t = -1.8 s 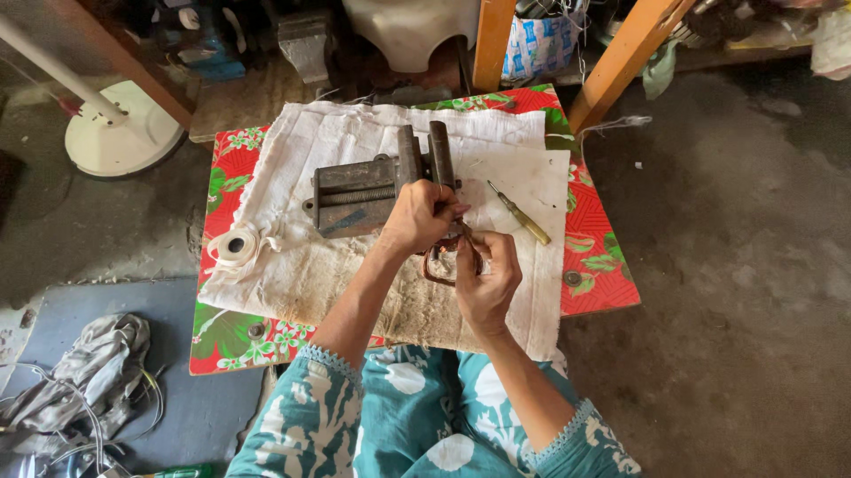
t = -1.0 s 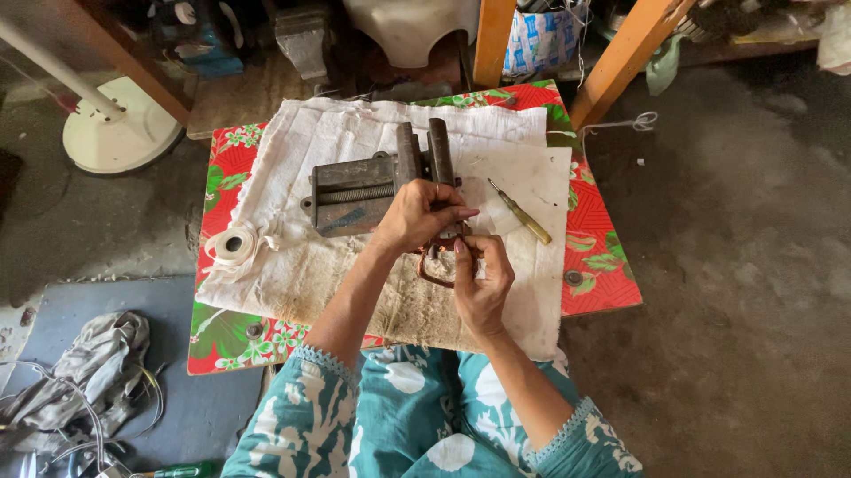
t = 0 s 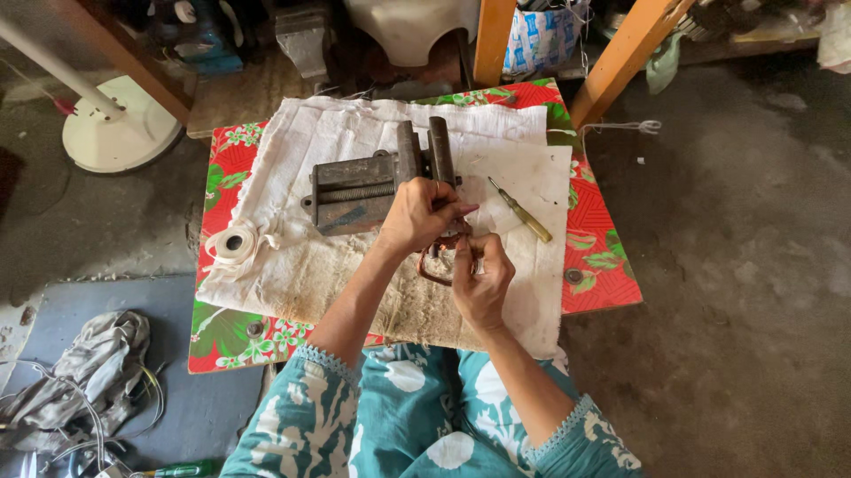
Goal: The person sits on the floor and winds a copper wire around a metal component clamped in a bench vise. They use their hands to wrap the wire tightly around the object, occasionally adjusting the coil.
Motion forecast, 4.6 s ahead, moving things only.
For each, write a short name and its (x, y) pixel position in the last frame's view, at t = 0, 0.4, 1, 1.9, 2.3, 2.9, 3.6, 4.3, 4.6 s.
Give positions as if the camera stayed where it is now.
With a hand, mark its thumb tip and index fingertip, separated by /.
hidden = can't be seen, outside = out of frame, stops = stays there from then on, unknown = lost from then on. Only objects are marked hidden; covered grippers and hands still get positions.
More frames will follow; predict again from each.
right hand: (463, 240)/(468, 250) (464, 245)/(469, 248) (464, 240)/(472, 235) (464, 238)/(466, 241) (460, 241)/(464, 244) (465, 243)/(467, 234) (468, 249)/(466, 241) (469, 243)/(466, 222) (469, 243)/(467, 228)

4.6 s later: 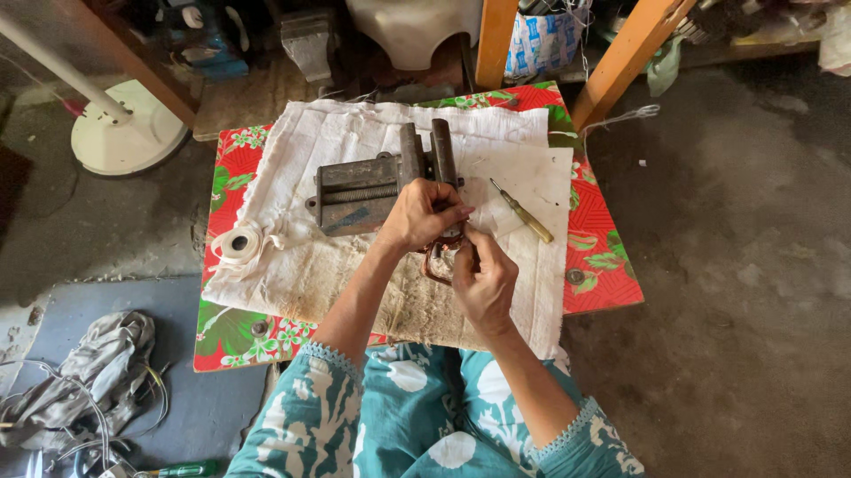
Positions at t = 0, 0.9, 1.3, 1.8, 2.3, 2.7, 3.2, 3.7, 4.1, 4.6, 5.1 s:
left hand: (467, 210)/(455, 213) (465, 213)/(454, 213) (468, 211)/(449, 214) (474, 210)/(448, 216) (467, 208)/(450, 211) (458, 207)/(447, 208) (464, 210)/(452, 207) (473, 205)/(462, 188) (458, 239)/(452, 192) (455, 235)/(458, 204) (456, 238)/(463, 209)
right hand: (469, 243)/(468, 228) (463, 237)/(464, 235) (460, 243)/(465, 236) (462, 241)/(462, 246) (465, 240)/(471, 245) (461, 243)/(468, 249) (461, 247)/(465, 254) (461, 251)/(462, 254) (464, 248)/(466, 249) (465, 246)/(473, 247) (469, 248)/(469, 239)

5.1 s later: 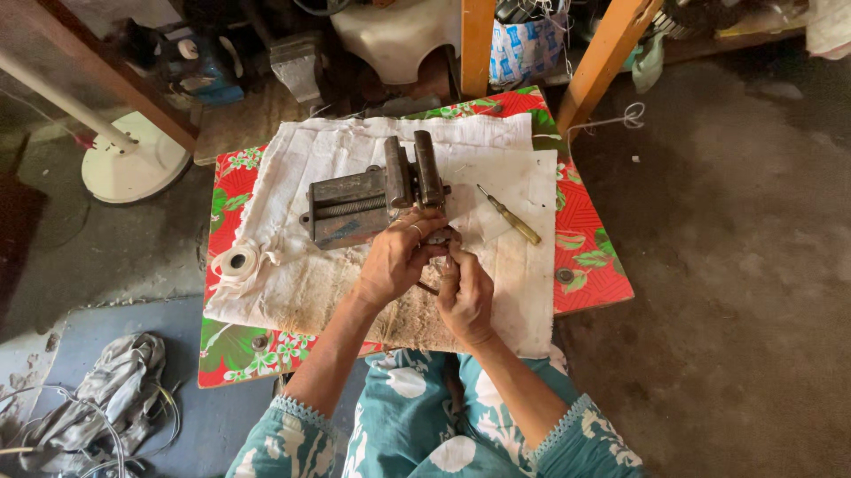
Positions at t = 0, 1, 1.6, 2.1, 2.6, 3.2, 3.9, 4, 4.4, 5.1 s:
copper wire coil: (432, 272) (432, 275) (431, 274) (429, 272) (431, 272) (435, 278) (453, 280) (453, 278) (445, 279) (427, 267)
left hand: (438, 248)/(442, 220) (431, 244)/(441, 217) (431, 261)/(444, 217) (423, 255)/(442, 218) (424, 253)/(444, 219) (431, 254)/(444, 218) (441, 291)/(459, 258) (445, 287)/(459, 254) (438, 281)/(455, 261) (422, 255)/(425, 247)
right hand: (451, 258)/(451, 248) (446, 262)/(449, 255) (436, 265)/(444, 246) (434, 258)/(440, 245) (438, 259)/(442, 248) (438, 271)/(465, 245) (455, 283)/(460, 277) (457, 282)/(457, 274) (458, 236)/(457, 220) (447, 287)/(450, 246)

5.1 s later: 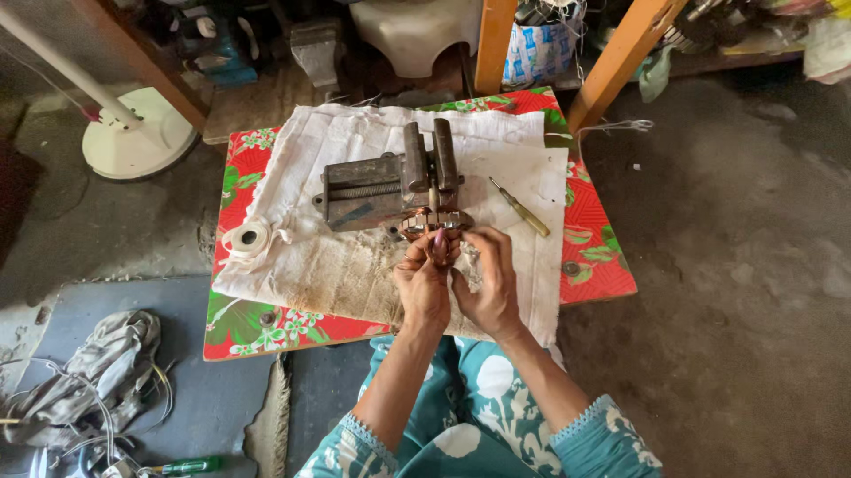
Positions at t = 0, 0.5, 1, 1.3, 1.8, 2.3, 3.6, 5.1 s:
copper wire coil: (443, 250) (446, 251) (451, 246) (451, 248) (448, 242) hidden (447, 248) (458, 228)
left hand: (437, 239)/(440, 231) (444, 239)/(446, 235) (447, 238)/(449, 234) (449, 238)/(449, 235) (449, 247)/(450, 229) (456, 251)/(454, 223) (446, 249)/(463, 229) (443, 218)/(438, 181)
right hand: (461, 269)/(468, 228) (456, 275)/(464, 246) (483, 238)/(477, 233) (494, 238)/(489, 230) (438, 260)/(443, 243) (435, 260)/(440, 235) (452, 270)/(457, 252) (463, 214)/(461, 197)

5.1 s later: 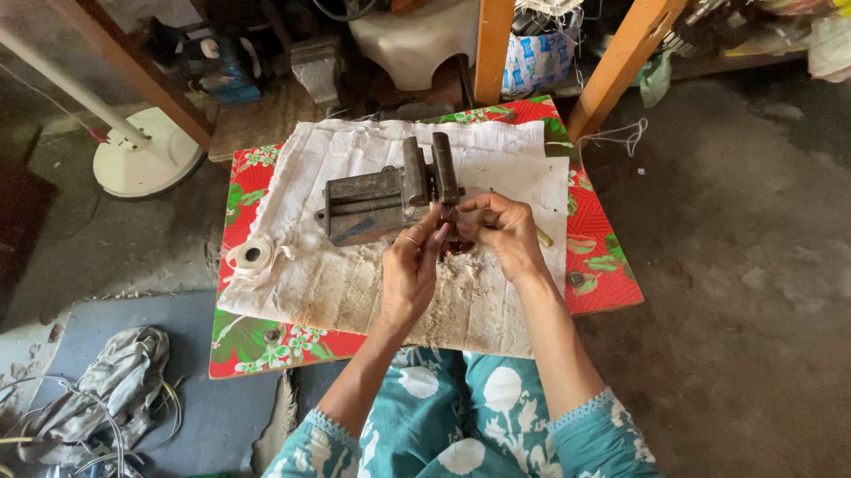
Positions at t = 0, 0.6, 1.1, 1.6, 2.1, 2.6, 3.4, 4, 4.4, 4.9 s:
left hand: (440, 232)/(434, 196) (448, 228)/(450, 224) (448, 218)/(449, 223) (444, 233)/(447, 222) (442, 230)/(446, 226) (444, 222)/(446, 226) (451, 230)/(449, 225) (449, 224)/(451, 239) (454, 204)/(453, 248) (454, 219)/(450, 238)
right hand: (461, 227)/(459, 210) (458, 235)/(457, 226) (470, 231)/(458, 212) (464, 232)/(453, 217) (466, 251)/(469, 228) (459, 269)/(478, 243) (469, 251)/(472, 219) (467, 245)/(469, 241) (465, 243)/(466, 240) (468, 240)/(460, 230)

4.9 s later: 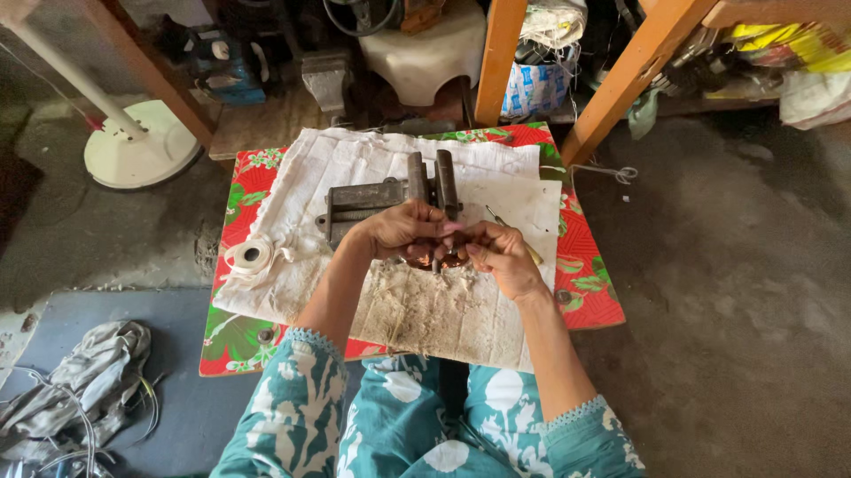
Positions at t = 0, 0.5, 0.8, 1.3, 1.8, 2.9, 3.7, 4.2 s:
left hand: (454, 225)/(449, 243) (455, 227)/(443, 243) (455, 225)/(448, 244) (452, 219)/(451, 244) (472, 218)/(445, 241) (459, 228)/(443, 247) (442, 253)/(432, 241) (445, 250)/(449, 246)
right hand: (465, 246)/(459, 236) (487, 207)/(461, 240) (477, 212)/(456, 237) (464, 222)/(450, 235) (460, 244)/(456, 248) (458, 263)/(465, 245) (462, 248)/(463, 248) (463, 244)/(463, 247)

